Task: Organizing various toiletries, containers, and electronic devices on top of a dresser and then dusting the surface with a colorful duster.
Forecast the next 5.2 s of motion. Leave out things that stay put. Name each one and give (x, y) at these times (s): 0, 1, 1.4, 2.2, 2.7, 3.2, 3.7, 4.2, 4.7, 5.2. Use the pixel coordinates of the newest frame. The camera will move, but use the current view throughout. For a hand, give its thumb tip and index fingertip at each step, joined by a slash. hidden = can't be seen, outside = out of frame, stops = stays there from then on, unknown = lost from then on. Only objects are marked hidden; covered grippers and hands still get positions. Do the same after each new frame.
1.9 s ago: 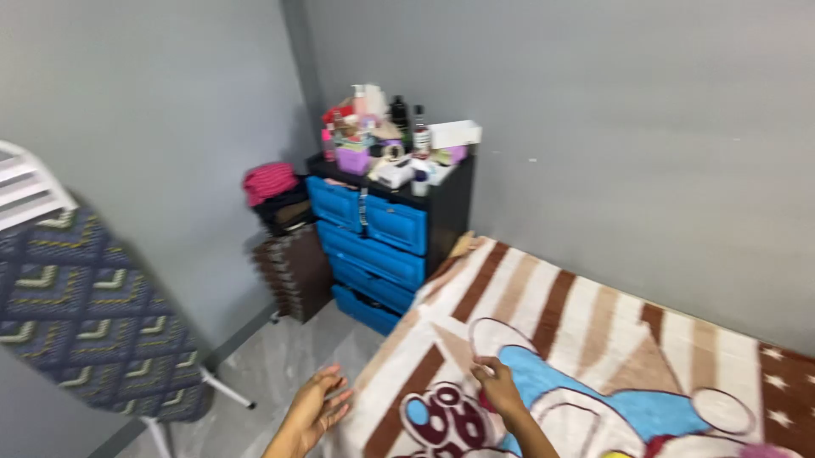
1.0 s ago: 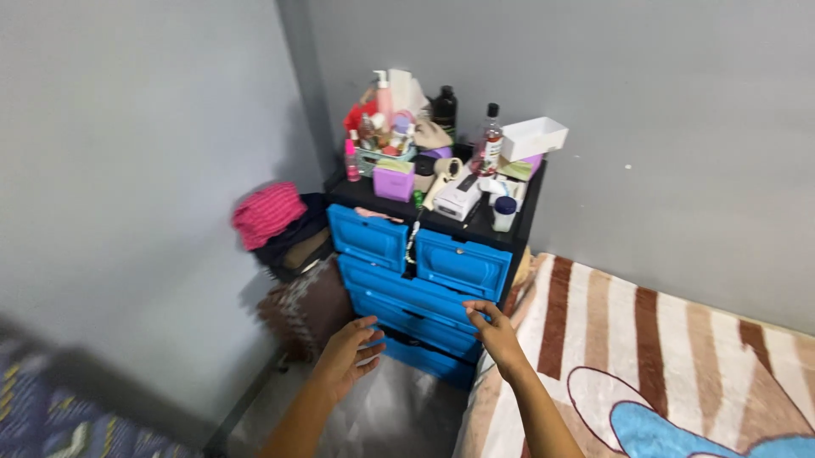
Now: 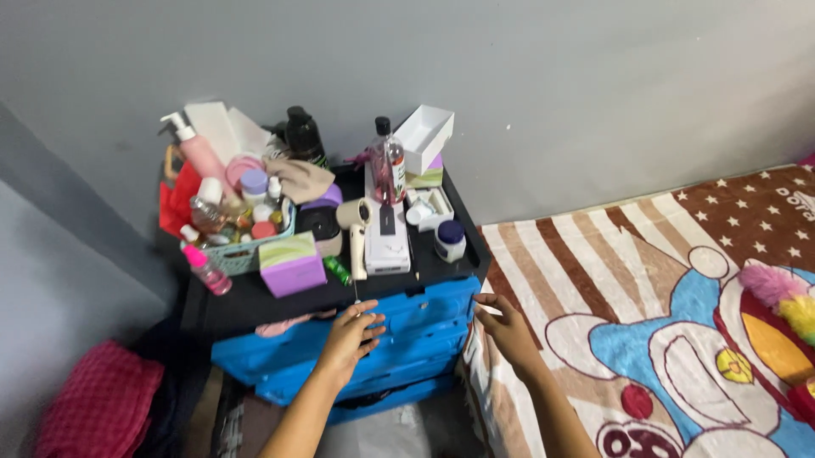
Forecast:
white open cardboard box: (423, 136) (418, 136) (532, 137) (546, 219) (544, 219) (544, 219) (544, 236) (545, 252) stops
small jar with navy lid: (450, 239) (487, 212) (572, 222) (575, 245) (547, 241) (556, 226) (552, 241) (561, 248) stops
purple and green box: (427, 172) (427, 172) (427, 172) (427, 172) (427, 172) (427, 172) (427, 172) (427, 172) (427, 172) (442, 165)
left hand: (371, 317)/(376, 305) (419, 165)/(413, 164) (515, 167)/(510, 165) (561, 268)/(556, 232) (549, 249)/(537, 228) (559, 236)/(547, 218) (545, 254)/(530, 229) (538, 224)/(524, 209) (507, 165)/(500, 149) (444, 189)/(437, 166)
right hand: (476, 310)/(474, 301) (477, 218)/(488, 195) (565, 220)/(582, 218) (568, 243)/(577, 240) (573, 229)/(573, 211) (558, 233)/(564, 235) (552, 249)/(558, 232) (540, 227)/(553, 218) (476, 179)/(473, 173) (444, 176)/(454, 189)

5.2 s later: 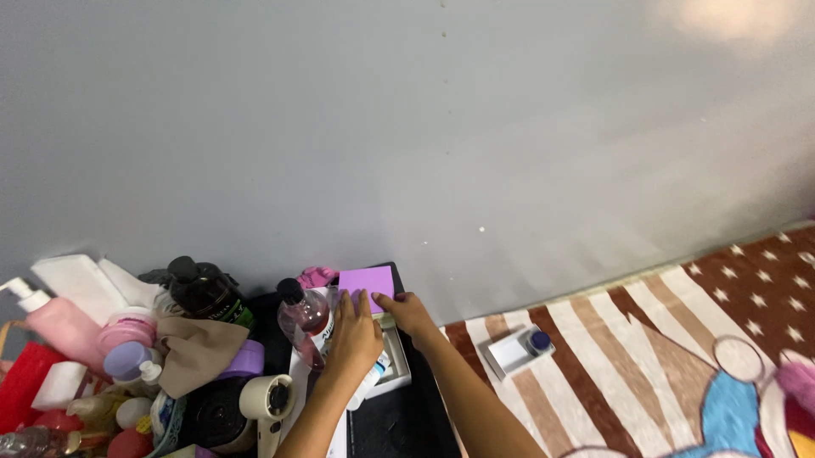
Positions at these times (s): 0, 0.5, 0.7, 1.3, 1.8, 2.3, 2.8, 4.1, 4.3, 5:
purple and green box: (367, 289) (448, 304) (519, 324) (588, 394) (567, 402) (586, 400) stops
clear pink bottle with black cap: (306, 323) (306, 323) (306, 323) (306, 323) (306, 323) (306, 323) (306, 323) (466, 267) (494, 291) (495, 331)
white and blue tube: (371, 378) (371, 378) (371, 378) (371, 378) (371, 378) (371, 378) (371, 378) (525, 363) (511, 370) (505, 368)
left hand: (372, 321)/(361, 289) (438, 324)/(418, 282) (500, 345)/(479, 304) (557, 404)/(544, 379) (541, 405)/(529, 391) (563, 355)/(548, 330) (404, 320)/(401, 287) (485, 278)/(454, 234) (511, 292)/(486, 260) (511, 331)/(495, 304)
right hand: (376, 294)/(394, 300) (464, 307)/(457, 312) (532, 336)/(524, 340) (591, 409)/(585, 424) (567, 416)/(561, 422) (540, 353)/(551, 350) (417, 353)/(418, 340) (534, 364)/(517, 362) (511, 369)/(504, 369) (495, 375)/(505, 374)

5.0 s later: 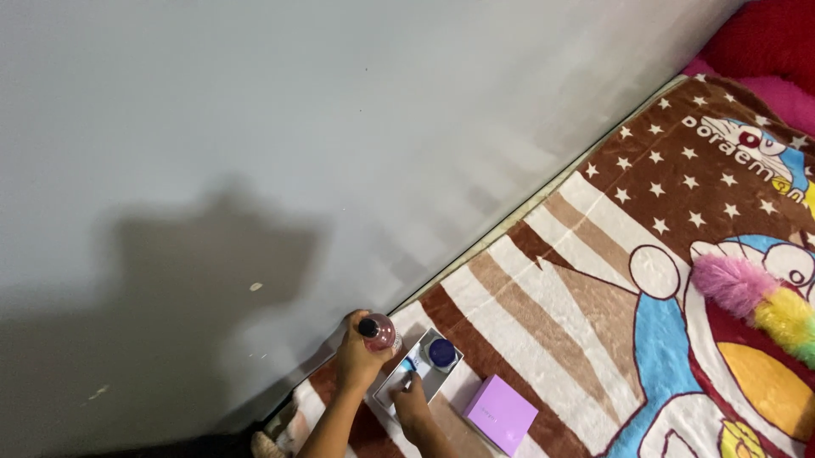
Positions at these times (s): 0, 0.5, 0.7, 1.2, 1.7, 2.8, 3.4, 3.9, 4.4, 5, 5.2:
clear pink bottle with black cap: (378, 335) (397, 341) (400, 341) (411, 324) stops
white and blue tube: (404, 374) (412, 377) (414, 373) (422, 362) stops
white tray box with watch and jewelry: outside outside outside outside outside outside outside outside (464, 423) outside outside
left hand: (394, 350)/(364, 314) (391, 371)/(361, 329) (391, 368)/(376, 346) outside outside outside outside outside outside outside unknown
right hand: (394, 387)/(407, 372) (402, 390)/(420, 370) (386, 380)/(399, 361) outside outside outside outside outside (481, 440)/(488, 421) outside outside

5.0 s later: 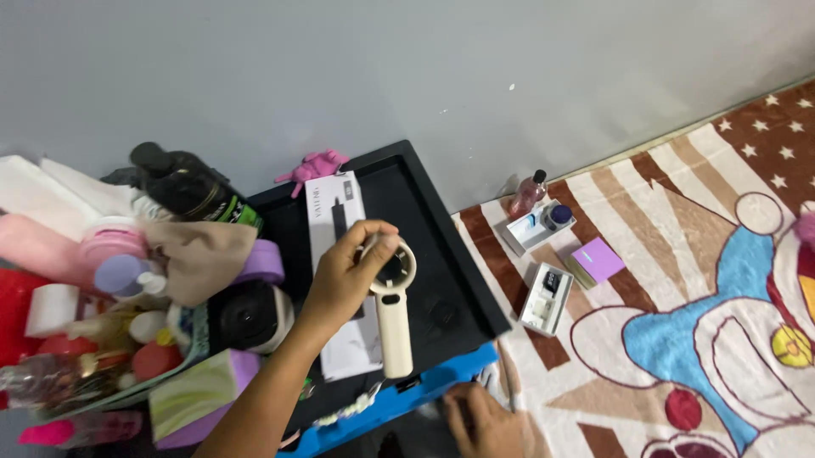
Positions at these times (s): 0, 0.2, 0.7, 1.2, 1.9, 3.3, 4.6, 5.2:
cream handheld fan with bead strap: (391, 295) (377, 305) (371, 353) (289, 380) (343, 379) (593, 289) (598, 348) (598, 348)
long white YATENG box: (341, 270) (341, 270) (341, 270) (341, 270) (341, 270) (341, 270) (341, 270) (331, 300)
small blue plastic drawer: (436, 379) (434, 372) (441, 383) (417, 392) (449, 395) stops
left hand: (393, 242)/(397, 237) (363, 251)/(377, 247) (345, 305)/(362, 293) (295, 367)/(291, 332) (316, 334)/(327, 311) (611, 255)/(599, 253) (436, 219)/(428, 207) (331, 293)/(298, 279)
right hand: (451, 397)/(457, 383) (403, 415)/(418, 377) (386, 440)/(393, 410) outside/(310, 432) outside/(358, 383) (569, 314)/(571, 312) (475, 252)/(468, 243) (353, 292)/(350, 293)

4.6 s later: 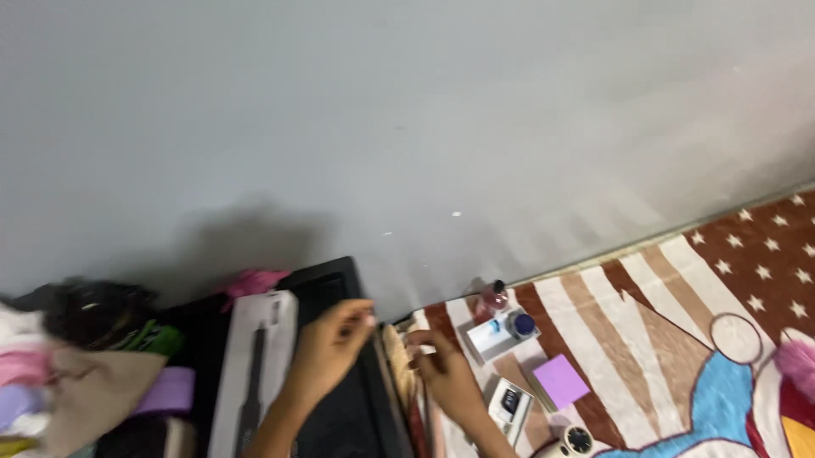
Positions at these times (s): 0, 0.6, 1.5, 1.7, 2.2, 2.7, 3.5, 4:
long white YATENG box: (257, 375) (252, 399) (221, 380) (272, 356) (456, 342) (470, 345) outside outside
thin black makeup pencil: hidden hidden (286, 428) (339, 400) (496, 368) (499, 359) (504, 342) hidden
left hand: (371, 321)/(368, 304) (259, 387)/(232, 364) (205, 362)/(248, 391) (254, 349)/(293, 384) (441, 316)/(440, 335) (449, 366)/(451, 344) (595, 424)/(576, 422) (526, 383)/(517, 363)
right hand: (418, 353)/(413, 342) (277, 392)/(281, 388) outside/(309, 449) (337, 445)/(354, 442) (493, 370)/(490, 373) (510, 357)/(497, 361) outside (536, 408)/(545, 392)

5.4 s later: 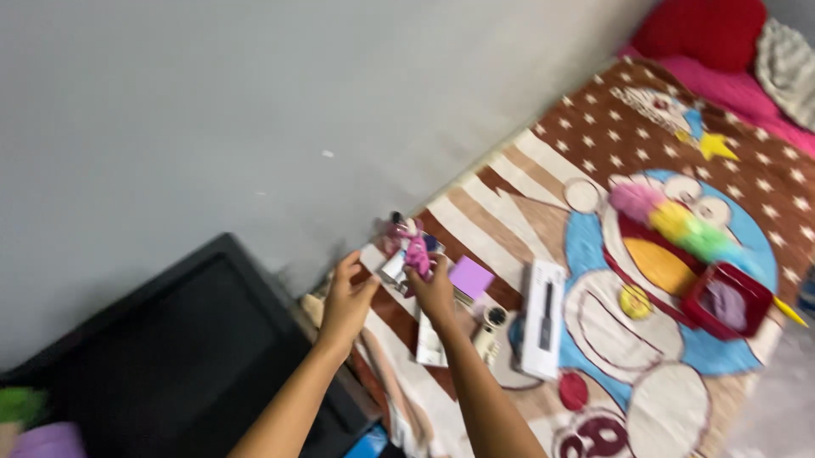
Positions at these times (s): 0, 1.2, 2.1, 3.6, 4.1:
left hand: (375, 280)/(357, 255) (121, 327)/(52, 300) outside outside outside
right hand: (408, 270)/(429, 256) (140, 309)/(137, 275) outside outside outside

